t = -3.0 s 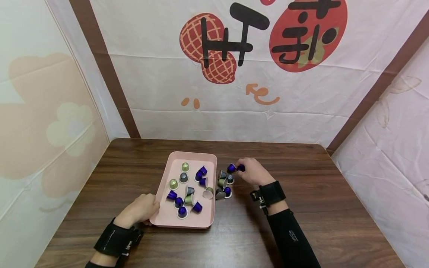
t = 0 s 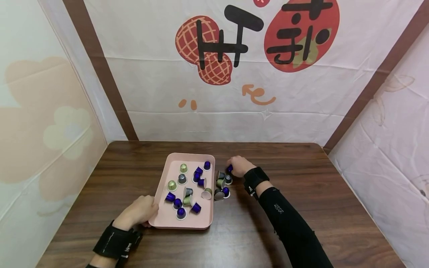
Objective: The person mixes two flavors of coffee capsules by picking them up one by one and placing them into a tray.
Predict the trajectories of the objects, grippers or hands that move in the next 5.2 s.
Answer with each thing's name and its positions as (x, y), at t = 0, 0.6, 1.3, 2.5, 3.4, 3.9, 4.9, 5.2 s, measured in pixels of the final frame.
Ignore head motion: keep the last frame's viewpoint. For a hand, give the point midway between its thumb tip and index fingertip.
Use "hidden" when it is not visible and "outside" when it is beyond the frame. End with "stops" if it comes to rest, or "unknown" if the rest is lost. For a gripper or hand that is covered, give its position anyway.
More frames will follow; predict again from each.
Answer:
blue coffee capsule: (229, 168) (234, 171) (232, 168) (180, 170) (170, 176) stops
right hand: (221, 168) (224, 172) (223, 170) (173, 172) (175, 165) (208, 164) (219, 178) (220, 179)

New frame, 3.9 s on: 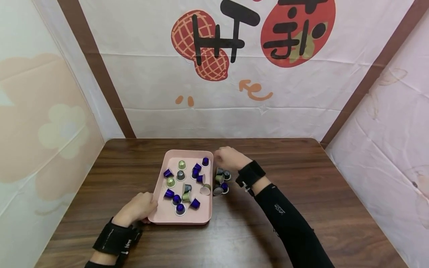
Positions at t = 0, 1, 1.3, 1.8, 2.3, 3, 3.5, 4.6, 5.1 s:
gray coffee capsule: (227, 176) (226, 175) (228, 176) (233, 177) (237, 175) (227, 176) (207, 185) (191, 179) (191, 179)
right hand: (206, 160) (217, 174) (218, 175) (223, 179) (226, 177) (215, 178) (196, 187) (182, 173) (206, 170)

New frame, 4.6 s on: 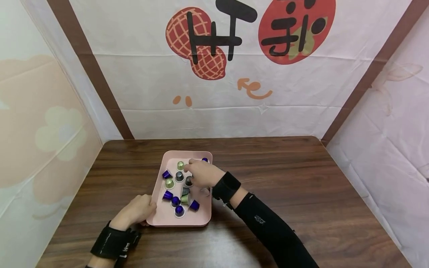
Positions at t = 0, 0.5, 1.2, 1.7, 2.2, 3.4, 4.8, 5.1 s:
blue coffee capsule: (223, 188) (223, 188) (224, 188) (227, 190) (230, 191) (225, 183) (195, 188) (196, 189)
right hand: (180, 175) (204, 172) (214, 187) (216, 190) (222, 190) (215, 184) (185, 182) (193, 177)

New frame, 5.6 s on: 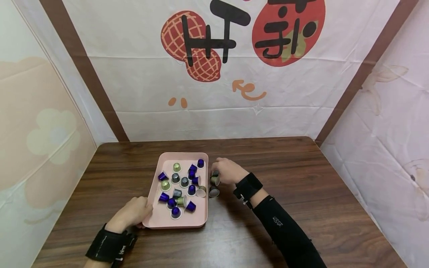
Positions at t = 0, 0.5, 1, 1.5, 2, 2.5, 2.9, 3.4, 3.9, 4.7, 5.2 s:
gray coffee capsule: (215, 173) (216, 173) (220, 174) (224, 175) (222, 173) (207, 181) (200, 195) (198, 199) stops
right hand: (207, 172) (208, 170) (211, 175) (214, 177) (212, 176) (196, 183) (189, 198) (187, 198) (200, 185) (206, 182) (209, 184)

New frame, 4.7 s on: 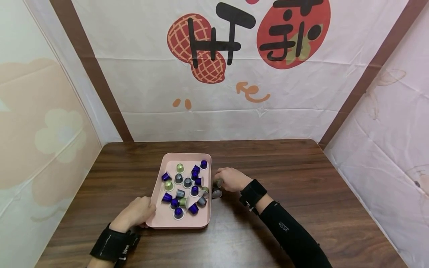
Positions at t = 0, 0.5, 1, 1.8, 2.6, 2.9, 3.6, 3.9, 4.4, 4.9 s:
green coffee capsule: (219, 183) (222, 185) (226, 185) (230, 177) (207, 175) stops
right hand: (209, 182) (213, 185) (214, 184) (219, 177) (195, 174) (194, 170) (198, 169) (207, 175) (212, 190) (208, 193)

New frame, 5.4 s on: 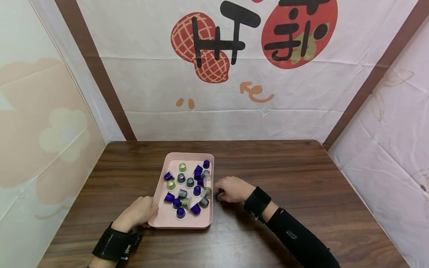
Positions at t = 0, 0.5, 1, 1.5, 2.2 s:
gray coffee capsule: (221, 194) (226, 191) (229, 182) (221, 173) (205, 169)
right hand: (210, 195) (215, 193) (217, 186) (210, 175) (193, 170)

